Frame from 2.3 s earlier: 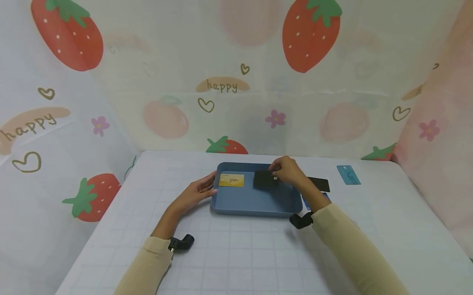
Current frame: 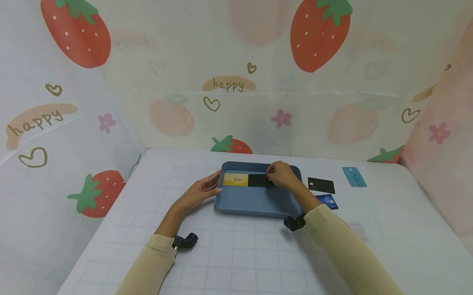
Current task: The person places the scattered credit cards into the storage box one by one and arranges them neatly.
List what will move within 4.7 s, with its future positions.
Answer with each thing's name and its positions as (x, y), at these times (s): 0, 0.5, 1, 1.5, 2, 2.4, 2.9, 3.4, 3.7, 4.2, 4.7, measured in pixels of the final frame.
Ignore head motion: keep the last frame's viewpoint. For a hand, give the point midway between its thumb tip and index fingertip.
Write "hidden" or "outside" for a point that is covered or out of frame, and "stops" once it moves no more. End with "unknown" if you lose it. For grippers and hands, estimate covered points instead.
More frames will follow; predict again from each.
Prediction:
right hand: (262, 173) (264, 173) (265, 174) (271, 179) (284, 184) (301, 188) (322, 198) (336, 212) (343, 219) (345, 224) (347, 227)

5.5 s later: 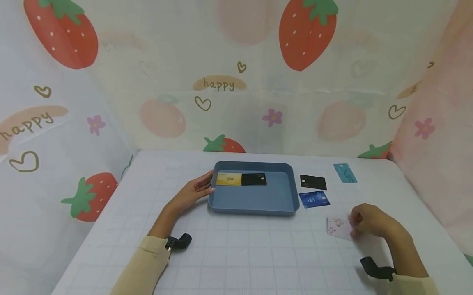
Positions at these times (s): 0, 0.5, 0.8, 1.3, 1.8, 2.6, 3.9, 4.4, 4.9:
pale pink floral card: (342, 228) (342, 227) (342, 225) (345, 221) (343, 211) (331, 199) (305, 187) (297, 183) (291, 177)
right hand: (339, 222) (338, 222) (340, 220) (344, 216) (341, 205) (332, 194) (309, 180) (300, 176) (293, 170)

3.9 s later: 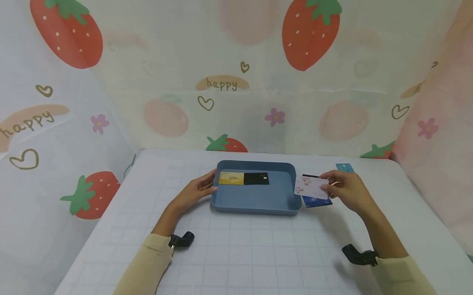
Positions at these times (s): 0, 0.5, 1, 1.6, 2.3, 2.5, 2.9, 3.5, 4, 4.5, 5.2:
pale pink floral card: (312, 187) (303, 183) (296, 177) (290, 174) (286, 174) (284, 175) (280, 172) (275, 173) (271, 175) stops
right hand: (311, 180) (302, 176) (296, 170) (290, 167) (286, 167) (284, 167) (280, 165) (276, 166) (272, 167) stops

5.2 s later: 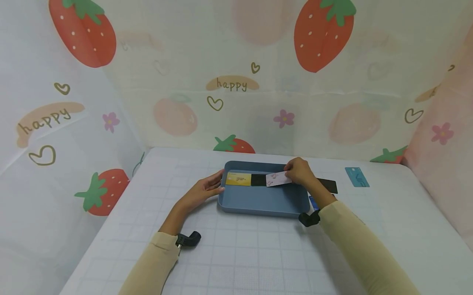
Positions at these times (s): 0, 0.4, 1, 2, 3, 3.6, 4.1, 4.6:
right hand: (280, 170) (282, 171) (282, 172) (282, 176) (278, 172) (283, 173) (288, 176) (292, 181)

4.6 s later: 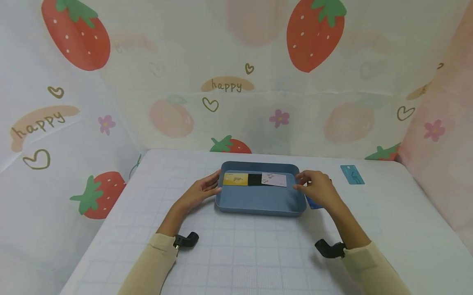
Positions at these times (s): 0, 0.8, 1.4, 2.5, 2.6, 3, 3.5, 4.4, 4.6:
right hand: (288, 180) (297, 181) (303, 182) (315, 190) (316, 190) (319, 195) (317, 195) (314, 196) (314, 196)

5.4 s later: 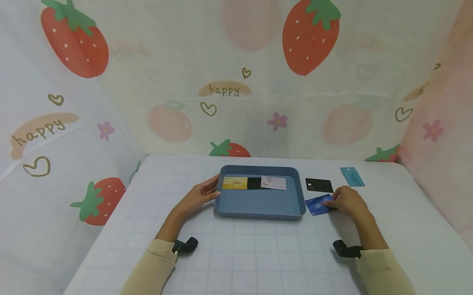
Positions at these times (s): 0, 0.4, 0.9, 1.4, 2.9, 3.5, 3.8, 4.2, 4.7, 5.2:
dark blue credit card: (320, 205) (323, 205) (326, 206) (325, 203) (317, 188) (308, 188) (302, 188) (294, 191) (283, 195) (275, 189)
right hand: (320, 199) (324, 199) (326, 197) (326, 193) (319, 178) (310, 177) (305, 177) (297, 180) (287, 184) (279, 180)

